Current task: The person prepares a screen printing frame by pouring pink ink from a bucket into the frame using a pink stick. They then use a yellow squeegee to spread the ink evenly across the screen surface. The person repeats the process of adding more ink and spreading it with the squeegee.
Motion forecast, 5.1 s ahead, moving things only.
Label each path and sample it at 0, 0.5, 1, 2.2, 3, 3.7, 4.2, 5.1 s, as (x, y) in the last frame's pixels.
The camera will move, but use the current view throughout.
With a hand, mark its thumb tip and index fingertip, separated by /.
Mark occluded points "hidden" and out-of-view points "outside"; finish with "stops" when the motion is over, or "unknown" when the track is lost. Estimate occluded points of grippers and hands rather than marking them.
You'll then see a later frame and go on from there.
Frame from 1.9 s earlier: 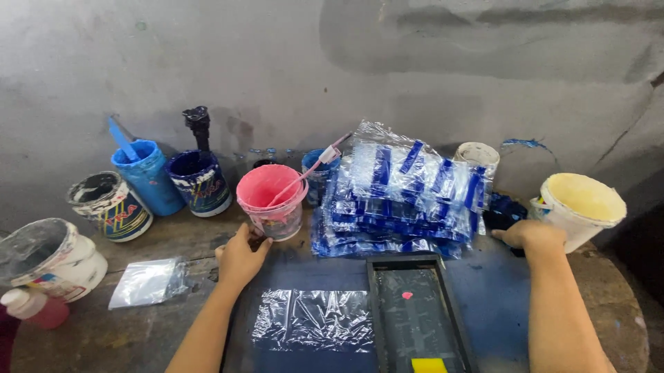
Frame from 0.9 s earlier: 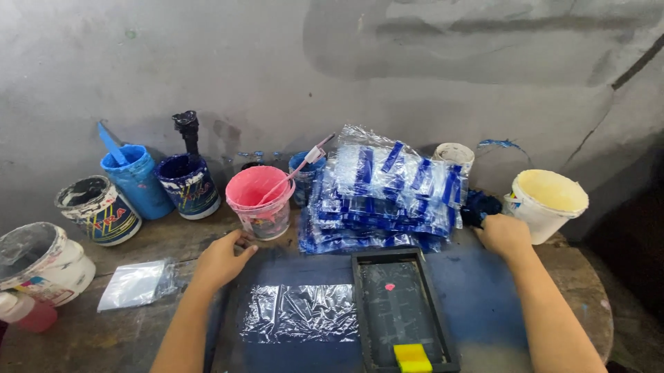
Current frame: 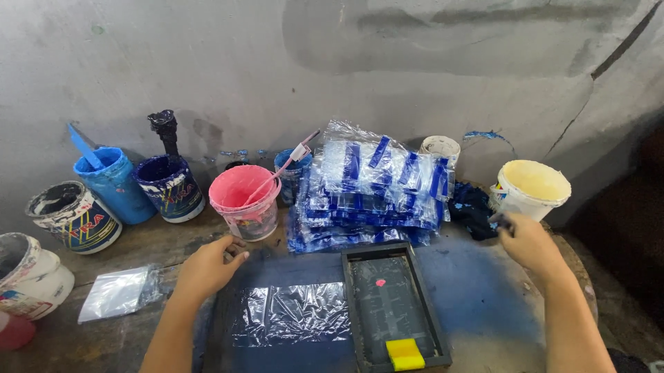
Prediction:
left hand: (245, 255)/(242, 251) (300, 258)/(301, 248) (462, 231)/(460, 228) (480, 220)/(480, 217) (482, 218)/(482, 217) (479, 217)/(478, 215) (474, 207)/(474, 209) (476, 220)/(480, 217)
right hand: (504, 231)/(490, 224) (475, 230)/(485, 214) (489, 236)/(483, 210) (477, 231)/(477, 222) (472, 226)/(478, 224) (464, 234)/(475, 212) (470, 246)/(479, 201) (482, 240)/(489, 202)

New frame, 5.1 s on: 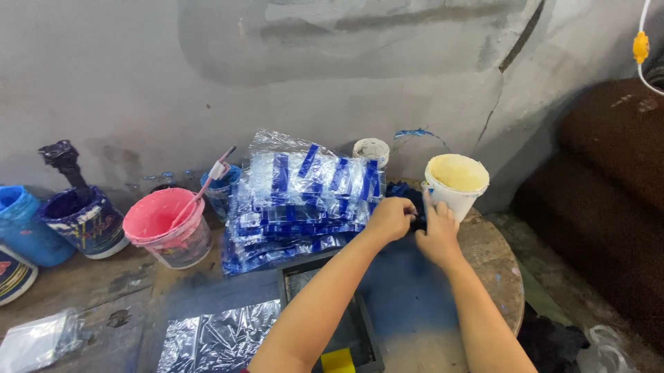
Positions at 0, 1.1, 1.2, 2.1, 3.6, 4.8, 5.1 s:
left hand: (412, 216)/(415, 213) (250, 342)/(252, 303) (227, 334)/(228, 316) (184, 336)/(188, 327) (187, 334)/(183, 332) (182, 334)/(179, 336) (182, 335)/(178, 336)
right hand: (421, 234)/(424, 196) (391, 309)/(382, 298) (391, 317)/(384, 306) (378, 327)/(375, 315) (378, 326)/(374, 308) stops

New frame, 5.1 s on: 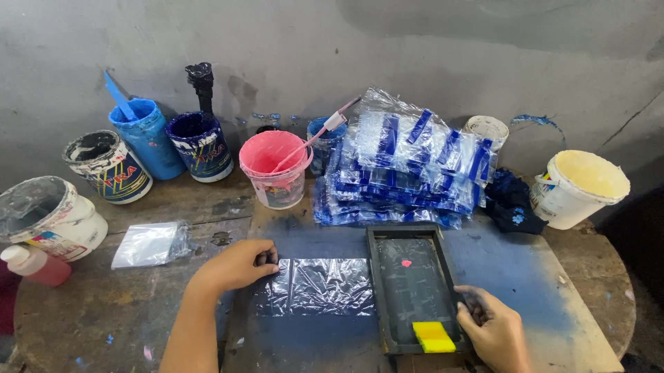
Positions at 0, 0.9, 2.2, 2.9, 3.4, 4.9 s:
left hand: (275, 268)/(271, 269) (274, 269)/(271, 269) (273, 270)/(270, 269) (273, 275)/(271, 271) (278, 261)/(271, 263) (363, 299)/(367, 269)
right hand: (460, 307)/(455, 293) (459, 309)/(453, 291) (459, 314)/(458, 298) (461, 312)/(463, 310) (475, 305)/(473, 302) (457, 372)/(454, 351)

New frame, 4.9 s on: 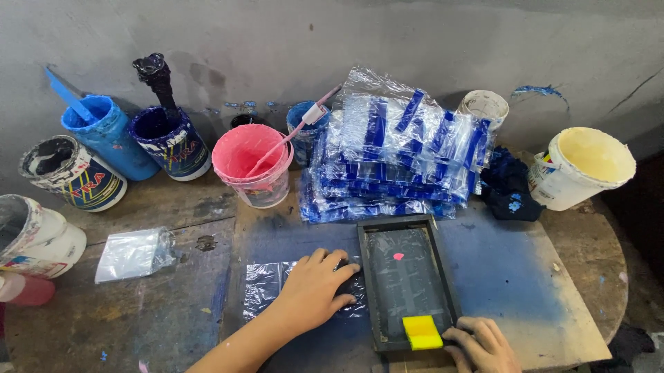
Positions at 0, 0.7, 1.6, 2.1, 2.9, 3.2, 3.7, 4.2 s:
yellow squeegee: (422, 333) (422, 333) (425, 303) (413, 285) (397, 255) (398, 262) (402, 276) (406, 288)
left hand: (353, 299)/(356, 267) (352, 298)/(354, 268) (376, 328)/(370, 263) (378, 334)/(363, 270) (377, 334)/(360, 275) stops
right hand: (448, 354)/(444, 335) (448, 352)/(446, 332) (441, 303)/(436, 299) (423, 293)/(416, 282) (411, 259)/(401, 248) (416, 269)/(401, 256) (418, 282)/(406, 270) (426, 300)/(410, 283)

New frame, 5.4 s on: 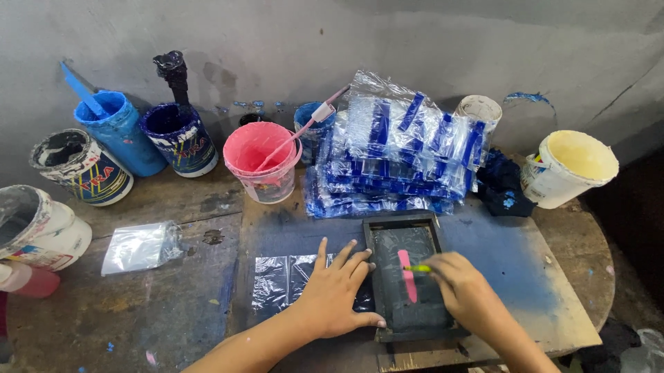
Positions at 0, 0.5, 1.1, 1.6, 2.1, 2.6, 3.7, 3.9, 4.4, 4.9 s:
yellow squeegee: (418, 268) (402, 252) (409, 280) (414, 300) (416, 300) (404, 245) (415, 297) (416, 301) (409, 253) (403, 254)
right hand: (436, 276)/(422, 265) (416, 257)/(405, 246) (428, 290)/(411, 273) (436, 314)/(417, 295) (436, 305)/(420, 292) (416, 250)/(408, 241) (435, 310)/(416, 294) (436, 312)/(417, 297) (426, 258)/(411, 249) (419, 260)/(407, 250)

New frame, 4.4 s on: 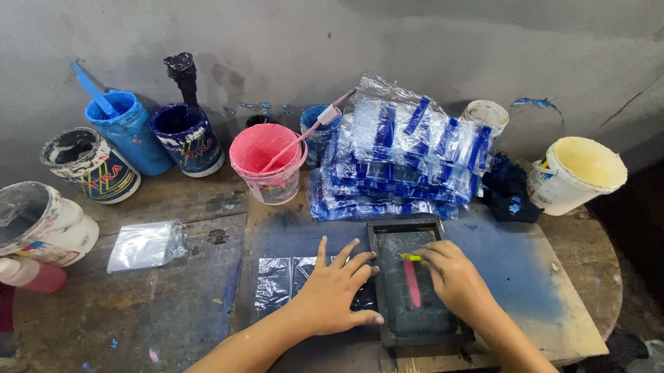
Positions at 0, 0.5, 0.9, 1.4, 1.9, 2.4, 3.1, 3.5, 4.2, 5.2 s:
yellow squeegee: (412, 257) (406, 258) (412, 286) (419, 309) (421, 289) (405, 253) (408, 276) (416, 306) (406, 252) (417, 302)
right hand: (429, 262)/(414, 253) (422, 264)/(410, 254) (432, 296)/(416, 281) (444, 323)/(423, 305) (440, 297)/(425, 282) (421, 258)/(409, 248) (428, 284)/(411, 271) (439, 322)/(419, 302) (417, 256)/(408, 247) (440, 314)/(420, 299)

